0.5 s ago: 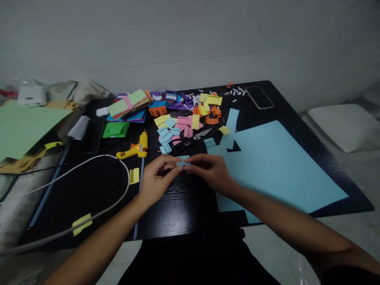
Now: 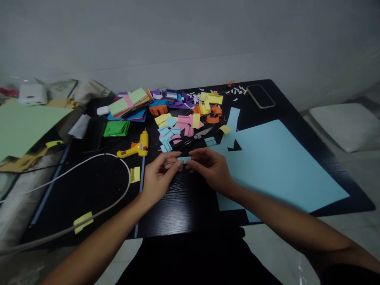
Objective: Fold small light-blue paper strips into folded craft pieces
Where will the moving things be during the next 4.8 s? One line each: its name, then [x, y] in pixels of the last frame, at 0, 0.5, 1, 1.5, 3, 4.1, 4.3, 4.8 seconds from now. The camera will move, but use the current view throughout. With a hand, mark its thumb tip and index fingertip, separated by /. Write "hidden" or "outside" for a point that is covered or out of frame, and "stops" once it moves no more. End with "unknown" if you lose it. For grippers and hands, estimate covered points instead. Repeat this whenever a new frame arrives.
small folded light-blue paper piece: [184, 160] [187, 163] [185, 164] [184, 161] [183, 161] [188, 161] [189, 160] [191, 155]
yellow hot glue gun: [139, 146] [139, 146] [139, 146] [139, 146] [139, 146] [142, 145] [142, 144] [158, 157]
left hand: [182, 162]/[181, 155] [184, 163]/[183, 162] [184, 168]/[183, 165] [183, 165]/[183, 162] [183, 163]/[180, 159] [135, 154]/[138, 143] [136, 152]/[137, 143] [158, 164]/[160, 155]
right hand: [186, 163]/[188, 156] [184, 168]/[186, 161] [185, 168]/[187, 160] [185, 166]/[185, 158] [186, 164]/[187, 166] [188, 158]/[192, 155] stops

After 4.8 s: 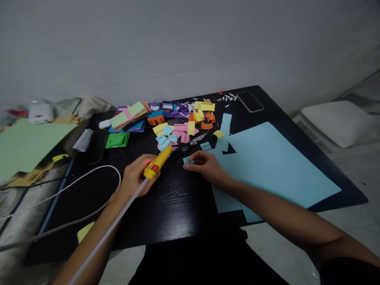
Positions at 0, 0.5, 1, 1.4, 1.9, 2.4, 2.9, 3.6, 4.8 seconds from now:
small folded light-blue paper piece: [188, 161] [187, 158] [186, 160] [188, 156] [187, 158] [184, 168] [183, 165] [183, 166] [189, 155]
yellow hot glue gun: [157, 164] [164, 169] [166, 169] [167, 172] [165, 169] [166, 156] [160, 159] [164, 162] [161, 163]
left hand: [158, 171]/[159, 162] [165, 175]/[163, 175] [167, 174]/[162, 178] [168, 176]/[161, 181] [166, 174]/[167, 170] [182, 169]/[172, 162] [180, 167]/[171, 162] [183, 169]/[172, 165] [168, 166]/[165, 169]
right hand: [184, 167]/[191, 162] [187, 161]/[191, 158] [186, 162]/[190, 159] [188, 159]/[191, 156] [188, 157]/[190, 156] [181, 172]/[186, 162] [183, 171]/[188, 159] [183, 166]/[190, 163] [188, 158]/[191, 154]

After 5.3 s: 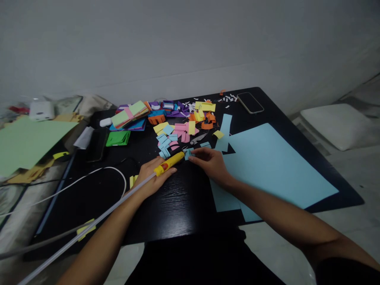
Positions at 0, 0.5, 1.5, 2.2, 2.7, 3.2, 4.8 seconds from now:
small folded light-blue paper piece: [188, 154] [189, 150] [182, 169] [179, 179] [179, 183] hidden [178, 191]
yellow hot glue gun: [168, 164] [170, 166] [163, 161] [143, 153] [149, 152] [136, 144] hidden
left hand: [174, 167]/[164, 174] [176, 170]/[165, 175] [179, 168]/[173, 170] [161, 153]/[157, 156] [162, 154]/[159, 156] [148, 147]/[144, 149] unknown
right hand: [188, 159]/[190, 154] [190, 155]/[192, 149] [181, 174]/[183, 163] [186, 182]/[180, 184] [185, 209]/[177, 184] [183, 214]/[177, 183] [163, 180]/[179, 187]

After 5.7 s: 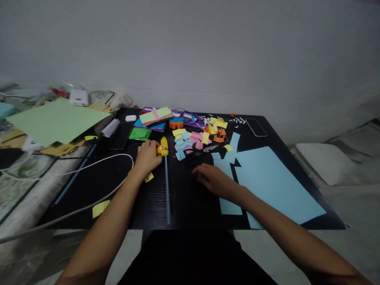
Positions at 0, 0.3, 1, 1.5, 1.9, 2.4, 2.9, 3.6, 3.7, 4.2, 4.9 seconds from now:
small folded light-blue paper piece: [196, 155] [198, 147] hidden hidden hidden hidden hidden hidden hidden hidden hidden
yellow hot glue gun: [163, 148] [158, 148] [140, 132] [139, 132] [144, 134] [144, 134] [147, 134] [148, 135] [150, 136] [162, 148] [160, 148]
left hand: [158, 154]/[159, 147] [154, 155]/[155, 149] [144, 142]/[140, 136] [147, 141]/[145, 136] [151, 141]/[151, 137] [148, 140]/[152, 135] [153, 141]/[154, 138] [154, 142]/[155, 138] [156, 144]/[154, 139] [157, 153]/[160, 145] [203, 184]/[198, 186]
right hand: [202, 178]/[192, 175] [200, 149]/[193, 148] [165, 160]/[168, 150] [166, 158]/[167, 150] [164, 155]/[165, 146] [161, 153]/[164, 142] [161, 141]/[156, 130] [173, 137]/[175, 140] [177, 144]/[180, 148] [208, 164]/[211, 169] [205, 176]/[205, 185]

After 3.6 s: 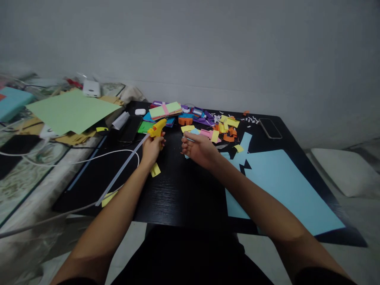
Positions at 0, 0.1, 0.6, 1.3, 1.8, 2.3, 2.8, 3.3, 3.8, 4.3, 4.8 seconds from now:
yellow hot glue gun: [157, 129] [159, 131] [170, 143] stops
left hand: [163, 137]/[163, 133] [164, 139]/[163, 134] [164, 148]/[168, 141] [211, 183]/[206, 185] [206, 193]/[207, 193] [212, 215]/[206, 213] [219, 229]/[199, 221] [208, 188]/[217, 177] [219, 244]/[219, 247] unknown
right hand: [183, 133]/[185, 136] [186, 141]/[190, 145] [218, 164]/[220, 169] [214, 176]/[213, 185] [214, 197]/[204, 194] [226, 225]/[200, 213] [239, 243]/[195, 217] [249, 184]/[240, 185] [238, 237]/[209, 202] unknown

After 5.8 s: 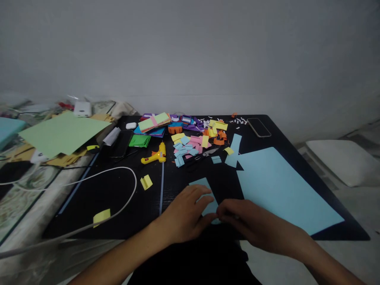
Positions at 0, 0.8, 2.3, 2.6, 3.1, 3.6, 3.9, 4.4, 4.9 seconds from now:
long light-blue paper strip: [207, 198] [194, 204] [184, 195] [193, 189] [200, 192] [190, 194] [188, 190] [187, 190] [188, 187]
left hand: [215, 217]/[216, 203] [204, 181]/[208, 191] [198, 170]/[199, 172] [199, 169]/[194, 169] [196, 164]/[192, 169] [199, 168]/[199, 169] [196, 165]/[197, 169] [204, 176]/[204, 188] [202, 180]/[201, 182]
right hand: [225, 218]/[222, 226] [202, 171]/[198, 175] [202, 164]/[199, 164] [205, 161]/[199, 162] [200, 165]/[202, 168] [199, 168]/[202, 167] [199, 170]/[201, 162] [197, 181]/[199, 178] [202, 171]/[202, 169]

